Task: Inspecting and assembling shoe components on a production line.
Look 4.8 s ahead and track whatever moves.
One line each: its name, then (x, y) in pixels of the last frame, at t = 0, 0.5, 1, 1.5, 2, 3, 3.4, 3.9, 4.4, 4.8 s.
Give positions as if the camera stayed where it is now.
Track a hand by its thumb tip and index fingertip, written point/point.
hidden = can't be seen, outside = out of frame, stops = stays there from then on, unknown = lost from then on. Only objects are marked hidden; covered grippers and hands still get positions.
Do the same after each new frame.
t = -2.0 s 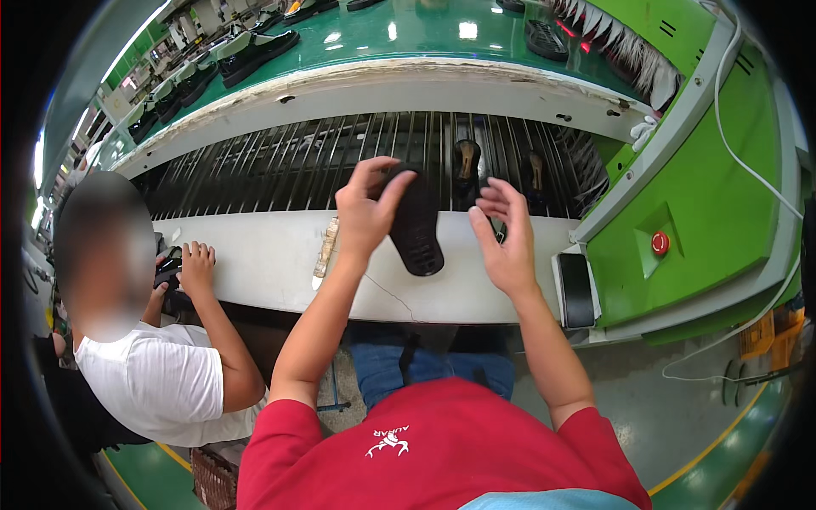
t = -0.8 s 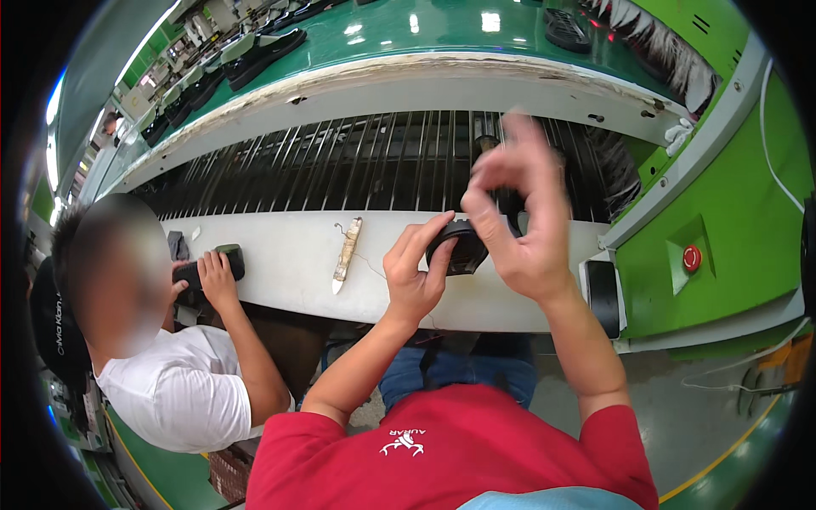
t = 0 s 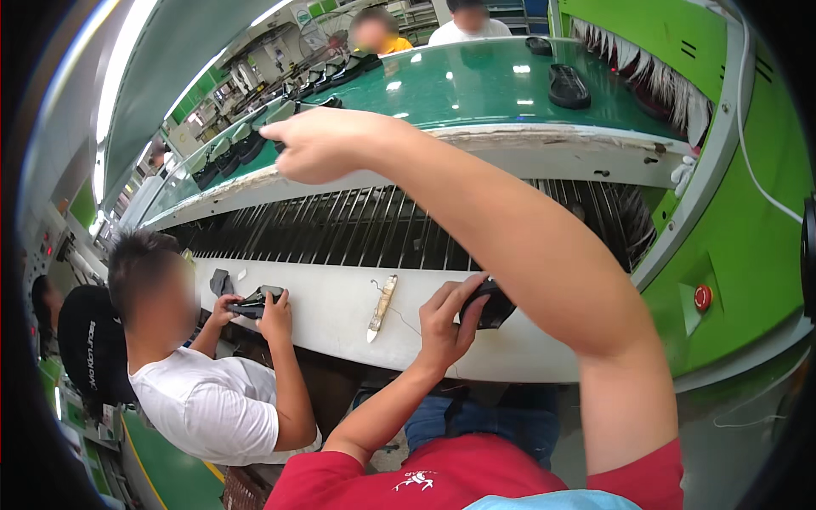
black rubber sole: (490, 303) (471, 289) (471, 301) (479, 342) (502, 333) (492, 308) (489, 306) stops
glossy black shoe upper on green last: (529, 304) (529, 304) (529, 304) (529, 304) (529, 304) (556, 287) (569, 295) (539, 318) (500, 345) (500, 351)
left hand: (481, 296)/(484, 273) (461, 275)/(457, 254) (453, 276)/(451, 258) (468, 353)/(469, 330) (498, 318)/(488, 288) (478, 259)/(476, 251) (454, 244)/(479, 250) (438, 249)/(485, 252) (512, 324)/(495, 274) (516, 326)/(498, 281)
right hand: (294, 160)/(273, 133) (472, 259)/(452, 208) (415, 235)/(395, 189) (488, 353)/(495, 334) (512, 318)/(527, 299) (555, 293)/(575, 269) (554, 329)/(594, 298) (526, 361)/(571, 320) (493, 399)/(535, 352) (497, 405)/(540, 356)

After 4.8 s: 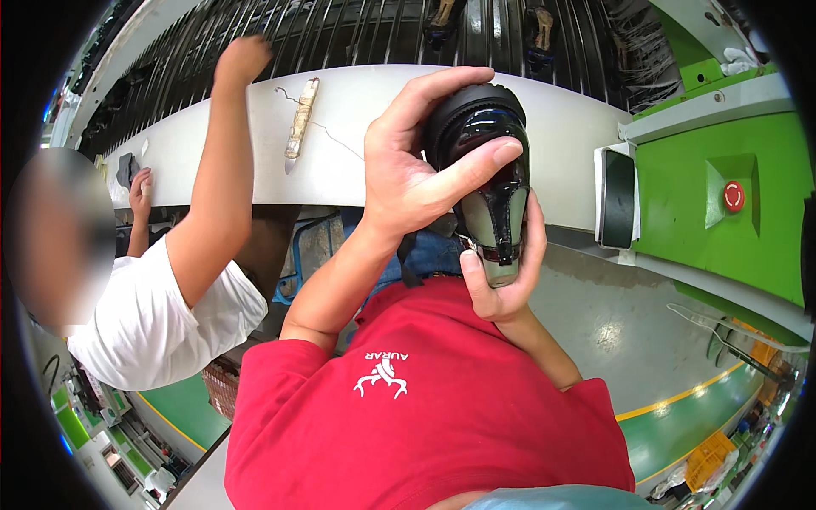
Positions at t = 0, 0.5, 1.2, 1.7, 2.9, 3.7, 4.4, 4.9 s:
black rubber sole: (456, 112) (457, 114) (459, 117) (471, 115) (515, 115) (434, 170) (456, 137) (497, 104)
glossy black shoe upper on green last: (490, 191) (490, 196) (487, 197) (489, 193) (533, 171) (430, 235) (463, 216) (494, 155)
left hand: (511, 148)/(481, 73) (514, 151)/(484, 78) (514, 155)/(488, 88) (516, 138)/(501, 82) (496, 153)/(494, 136) (342, 155)/(399, 143) (401, 127)/(424, 125) (381, 89)/(441, 96)
right hand: (470, 257)/(530, 193) (470, 254)/(528, 191) (470, 254)/(525, 189) (478, 250)/(536, 184) (556, 211)/(559, 172) (462, 206)/(490, 149) (480, 169)/(480, 144) (495, 238)/(560, 149)

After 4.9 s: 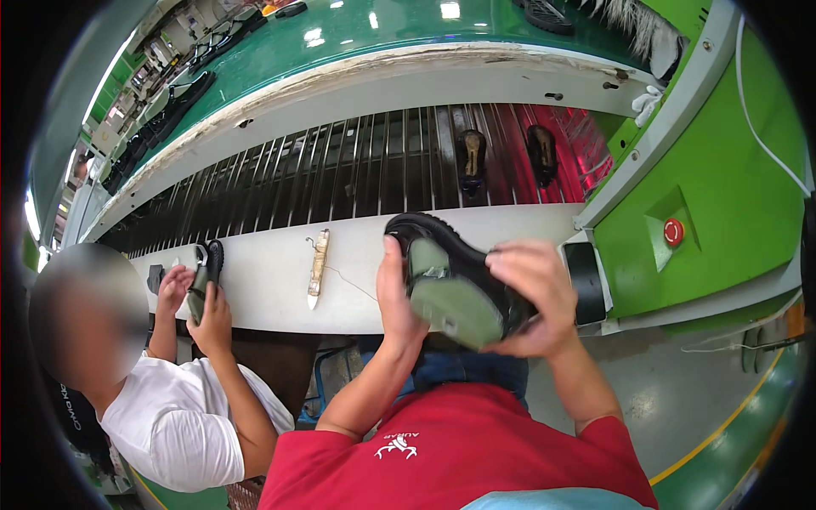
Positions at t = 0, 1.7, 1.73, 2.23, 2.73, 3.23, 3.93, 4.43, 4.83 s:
black rubber sole: (459, 242) (489, 233) (490, 233) (507, 246) (486, 303) (460, 325) (454, 321) (457, 305) (458, 296)
glossy black shoe upper on green last: (453, 283) (455, 234) (455, 234) (485, 254) (456, 305) (452, 300) (447, 295) (445, 281) (451, 274)
left hand: (380, 241)/(423, 240) (461, 242)/(442, 202) (462, 243)/(443, 203) (480, 284)/(478, 221) (454, 319)/(463, 269) (456, 335)/(437, 282) (469, 328)/(445, 281) (441, 320)/(435, 263) (453, 307)/(452, 247)
right hand: (469, 338)/(497, 267) (510, 181)/(465, 186) (511, 183)/(466, 187) (518, 222)/(495, 213) (469, 322)/(469, 271) (475, 334)/(460, 309) (470, 328)/(458, 308) (485, 305)/(490, 270) (471, 307)/(481, 275)

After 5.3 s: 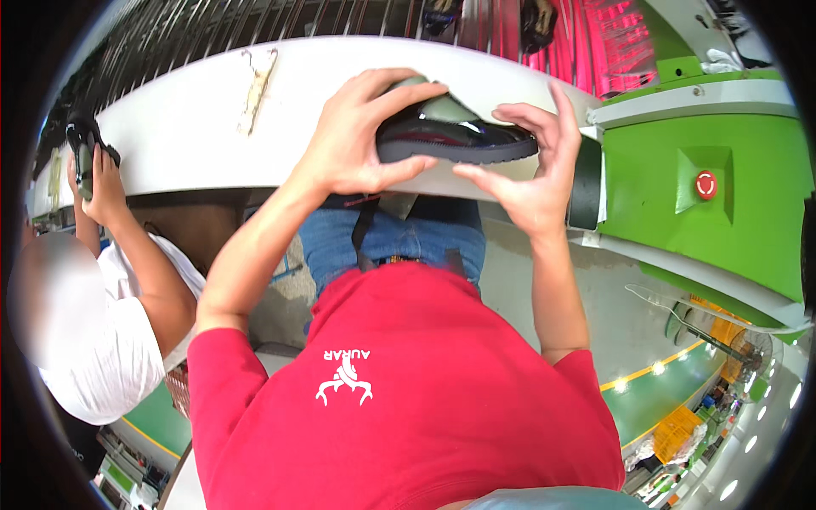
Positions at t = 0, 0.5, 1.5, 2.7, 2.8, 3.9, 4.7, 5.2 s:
black rubber sole: (456, 152) (412, 134) (422, 130) hidden hidden hidden hidden hidden
glossy black shoe upper on green last: (449, 121) (432, 99) (438, 100) hidden hidden hidden hidden hidden
glossy black shoe upper on green last: (440, 18) (440, 18) (440, 18) (440, 18) (440, 18) outside (514, 96) (509, 92)
left hand: (421, 159)/(439, 88) (415, 140)/(357, 31) (413, 124)/(397, 75) unknown
right hand: (458, 172)/(554, 82) (461, 162)/(536, 69) (443, 150)/(496, 86) (404, 129)/(422, 88) (405, 128)/(423, 88) (459, 8)/outside (521, 122)/(551, 103) (519, 117)/(548, 102)

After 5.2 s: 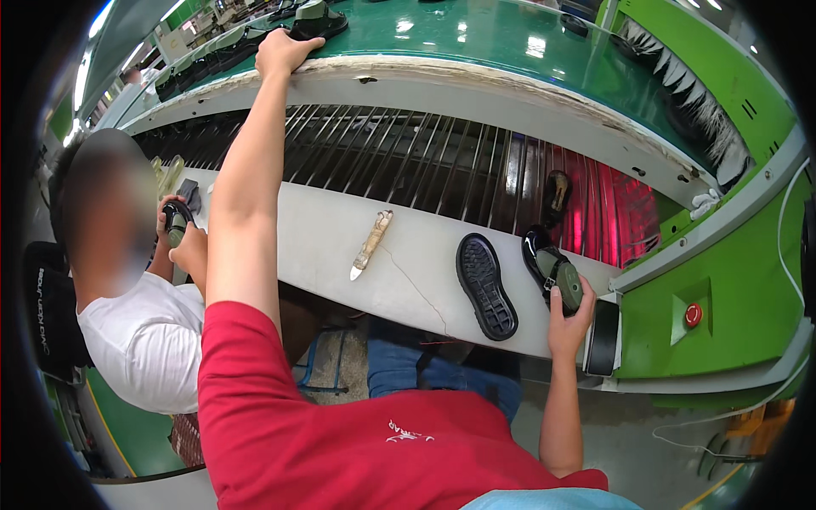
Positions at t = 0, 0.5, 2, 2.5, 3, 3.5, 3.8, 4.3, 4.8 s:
black rubber sole: (321, 32) (345, 67) (345, 78) (315, 71) (386, 21) (398, 25) (398, 25) (368, 22) (394, 27)
glossy black shoe upper on green last: (314, 18) (382, 68) (382, 76) (341, 46) (380, 8) (419, 23) (419, 23) (357, 3) (384, 8)
left hand: (322, 43)/(289, 41) (363, 110)/(346, 97) (362, 115)/(336, 94) (355, 63)/(314, 36) (372, 24)/(347, 16) (485, 268)/(466, 227) (497, 215)/(505, 185) (343, 9)/(319, 8) (480, 245)/(476, 227)

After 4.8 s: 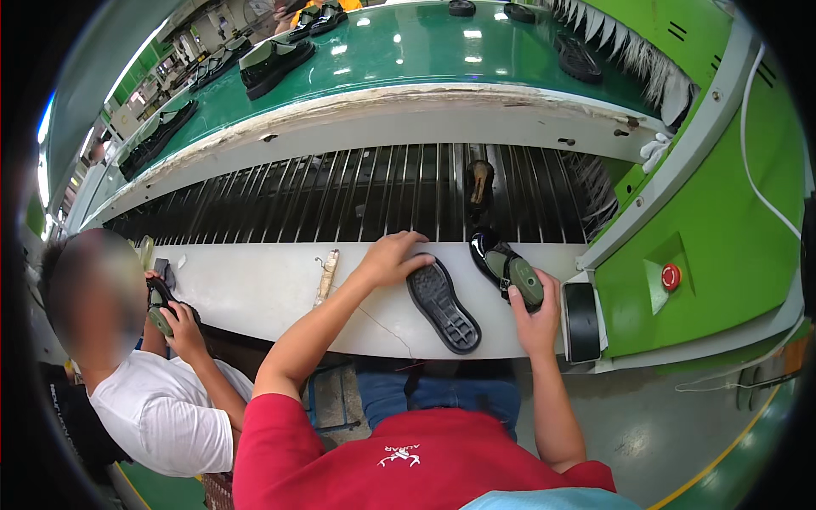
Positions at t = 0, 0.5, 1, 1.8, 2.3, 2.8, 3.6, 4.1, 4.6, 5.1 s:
black rubber sole: (442, 303) (447, 223) (437, 261) (472, 385) (440, 292) (461, 313) (299, 44) (310, 53) hidden hidden
glossy black shoe upper on green last: (506, 268) (509, 268) (507, 270) (504, 285) (505, 271) (492, 268) (290, 6) (305, 33) hidden hidden
glossy black shoe upper on green last: hidden hidden hidden hidden hidden hidden (399, 17) (399, 17) (423, 12) (445, 10)
left hand: (431, 259)/(424, 242) (448, 227)/(450, 196) (420, 233)/(420, 234) (480, 383)/(470, 352) (441, 239)/(434, 238) (454, 293)/(452, 268) outside/(272, 3) (322, 16)/(285, 21) (378, 12)/(375, 7) (365, 28)/(365, 25)
right hand: (514, 289)/(533, 269) (517, 289)/(535, 270) (515, 287)/(534, 268) (497, 385)/(501, 353) (506, 301)/(538, 260) (532, 288)/(516, 277) (482, 315)/(483, 306) (493, 206)/(491, 195) (394, 23)/outside outside

